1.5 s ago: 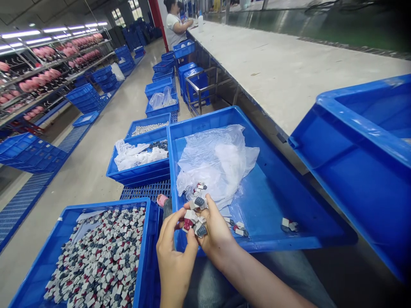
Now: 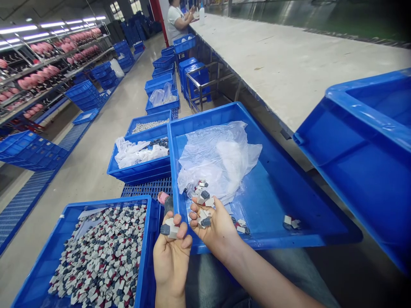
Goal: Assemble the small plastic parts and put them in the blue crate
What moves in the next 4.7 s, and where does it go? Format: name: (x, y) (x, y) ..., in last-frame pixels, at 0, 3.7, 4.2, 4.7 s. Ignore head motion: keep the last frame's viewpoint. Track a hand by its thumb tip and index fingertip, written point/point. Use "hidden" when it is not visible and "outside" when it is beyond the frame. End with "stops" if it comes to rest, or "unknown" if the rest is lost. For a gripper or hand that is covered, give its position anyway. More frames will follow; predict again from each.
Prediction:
handful of small white and grey plastic parts: (205, 209) (232, 194) (241, 196) (252, 200)
right hand: (209, 197)/(195, 198) (231, 175)/(224, 180) (235, 182)/(232, 173) (247, 179)/(243, 183)

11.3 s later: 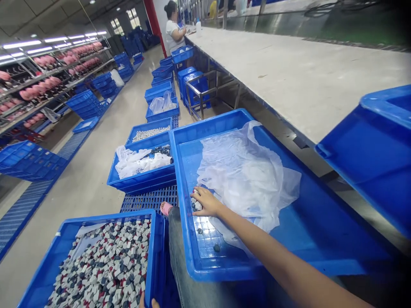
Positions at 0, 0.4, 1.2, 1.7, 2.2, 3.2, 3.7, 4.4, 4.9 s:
handful of small white, grey and red plastic parts: (196, 203) (201, 209) (196, 236) (210, 240) (204, 236) (213, 246) (197, 255) (113, 293) hidden
right hand: (195, 216)/(191, 196) (203, 223)/(197, 210) (208, 214)/(183, 217) (221, 217)/(187, 217) (209, 209)/(180, 224) (217, 217)/(209, 226) (196, 265)/(196, 252) (202, 262)/(194, 234) (215, 251)/(208, 251)

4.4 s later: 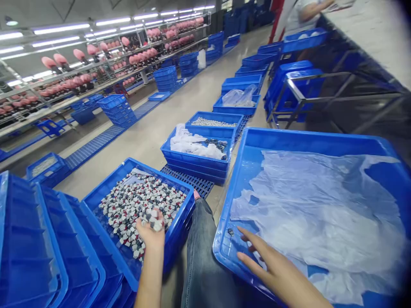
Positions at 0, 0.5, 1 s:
left hand: (149, 213)/(154, 207) (155, 244)/(156, 239) (156, 245)/(158, 249)
right hand: (239, 253)/(236, 229) (242, 258)/(233, 252) (233, 233)/(229, 233)

